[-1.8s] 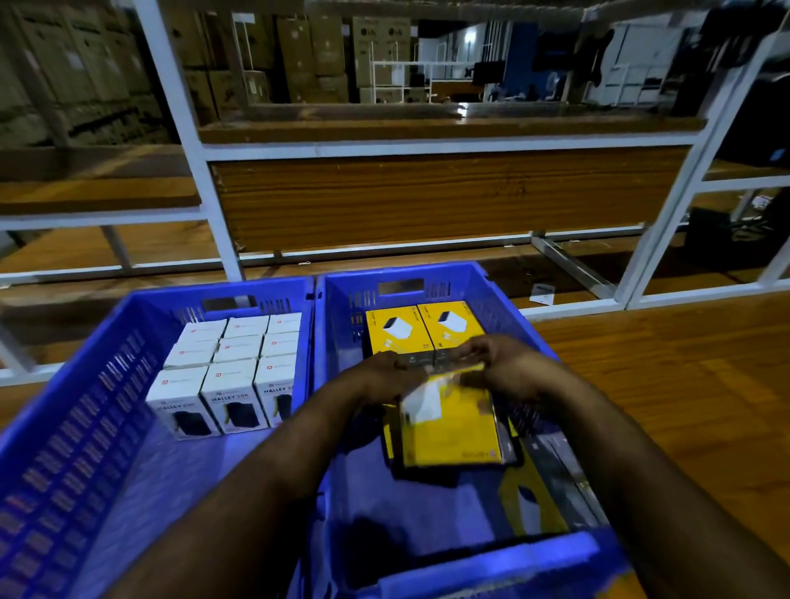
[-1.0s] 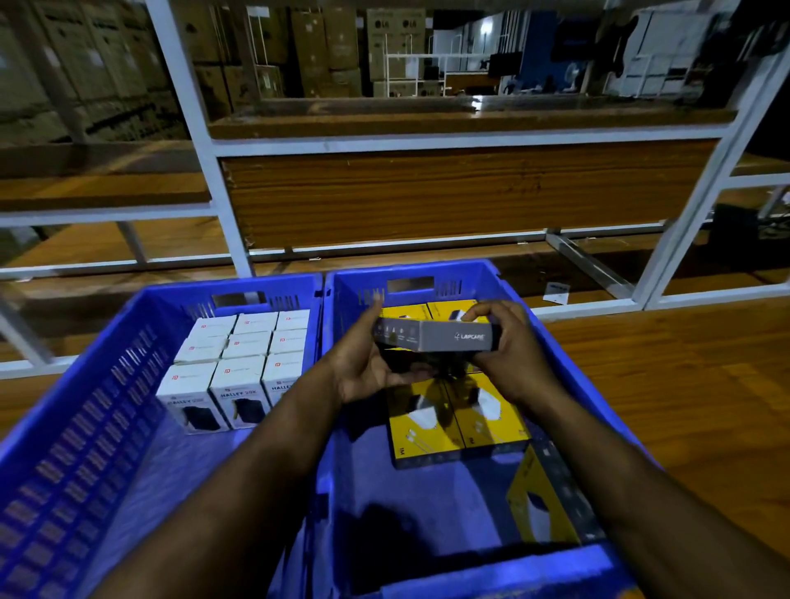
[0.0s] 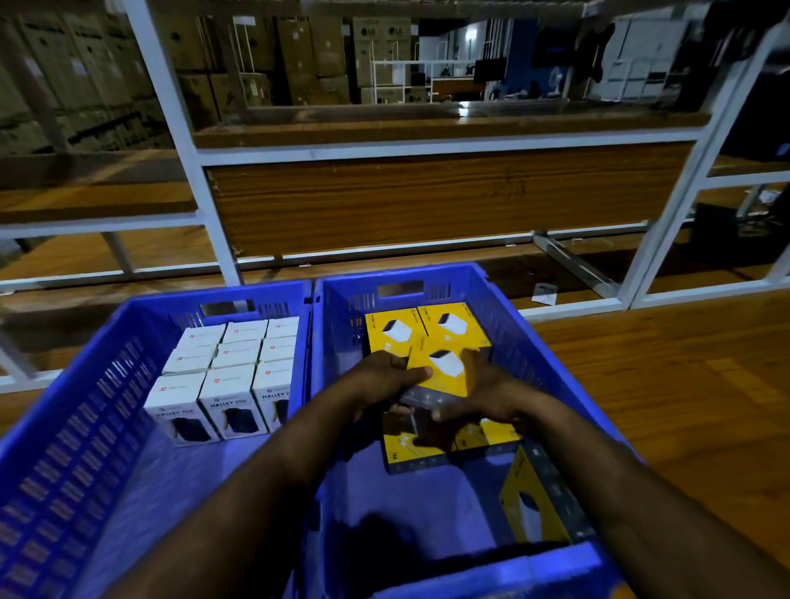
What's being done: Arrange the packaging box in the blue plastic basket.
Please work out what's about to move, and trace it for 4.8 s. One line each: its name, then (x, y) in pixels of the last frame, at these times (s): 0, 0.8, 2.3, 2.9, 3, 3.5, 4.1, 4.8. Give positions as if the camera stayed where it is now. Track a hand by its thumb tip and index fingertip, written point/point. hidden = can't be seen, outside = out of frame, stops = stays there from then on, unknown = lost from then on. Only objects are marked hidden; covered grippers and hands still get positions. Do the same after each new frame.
yellow charger box: (442, 371) (470, 396) (480, 396) stops
yellow charger box: (533, 506) (533, 506) (454, 451) (433, 351) (422, 352) (443, 345) (415, 385) (418, 402)
left hand: (433, 371)/(421, 378) (437, 421)/(432, 407) (419, 375)/(410, 389) (395, 315)/(400, 329) (388, 307)/(398, 321) (429, 336)/(432, 344) (427, 326)/(447, 343) (421, 383)/(381, 377)
right hand: (434, 417)/(454, 357) (451, 451)/(464, 448) (460, 401)/(455, 374) (455, 354)/(451, 358) (443, 359)/(439, 361) (478, 336)/(486, 294) (423, 357)/(427, 329) (429, 440)/(452, 391)

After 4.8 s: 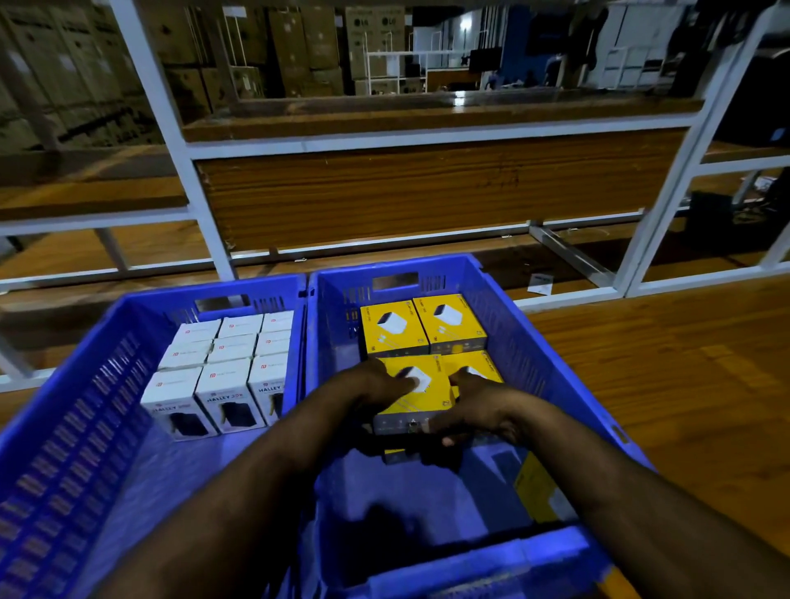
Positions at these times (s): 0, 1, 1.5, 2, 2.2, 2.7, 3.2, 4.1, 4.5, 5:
yellow charger box: (412, 392) (408, 395) (410, 395) (409, 397) (412, 403) (406, 414) stops
yellow charger box: (543, 492) (543, 492) (543, 492) (543, 492) (543, 492) (523, 504) (453, 375) (426, 358) (433, 352) (459, 382)
left hand: (417, 374)/(377, 368) (423, 437)/(388, 383) (421, 417)/(384, 401) (416, 416)/(389, 382) (422, 393)/(402, 372) (405, 355)/(412, 367) (426, 349)/(419, 362) (415, 341)/(422, 345) (416, 342)/(425, 349) (439, 361)/(434, 351)
right hand: (424, 429)/(447, 381) (453, 418)/(458, 388) (426, 461)/(432, 459) (432, 450)/(438, 452) (457, 403)/(466, 400) (507, 471)/(499, 443) (486, 345)/(489, 341) (428, 396)/(439, 352) (445, 384)/(456, 354) (480, 352)/(487, 336)

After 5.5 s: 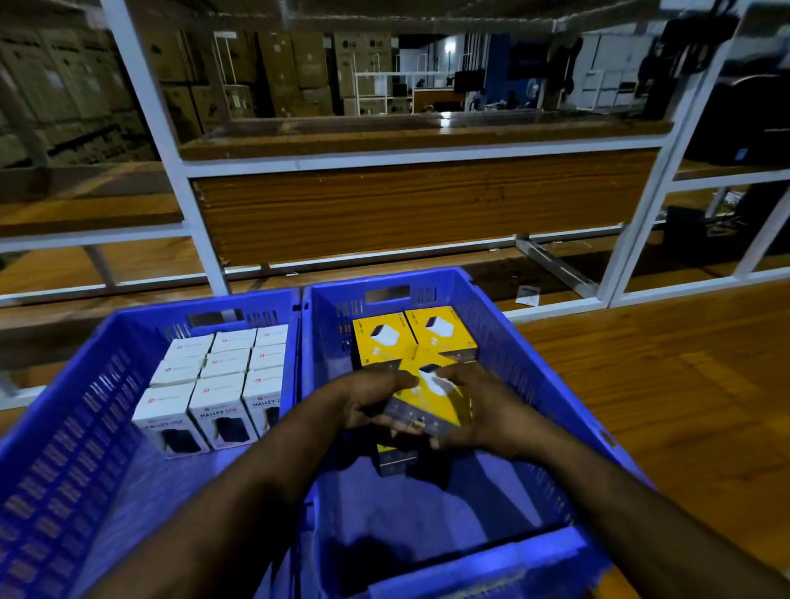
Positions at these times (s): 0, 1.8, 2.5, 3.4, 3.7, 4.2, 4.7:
yellow charger box: (431, 393) (465, 387) stops
left hand: (421, 385)/(426, 389) (390, 354)/(365, 351) (390, 349)/(354, 334) (203, 329)/(190, 316) (195, 365)/(181, 356) (194, 374)/(197, 354) (204, 372)/(197, 347)
right hand: (436, 445)/(433, 377) (434, 358)/(452, 332) (419, 349)/(434, 328) (238, 317)/(254, 290) (216, 370)/(243, 342) stops

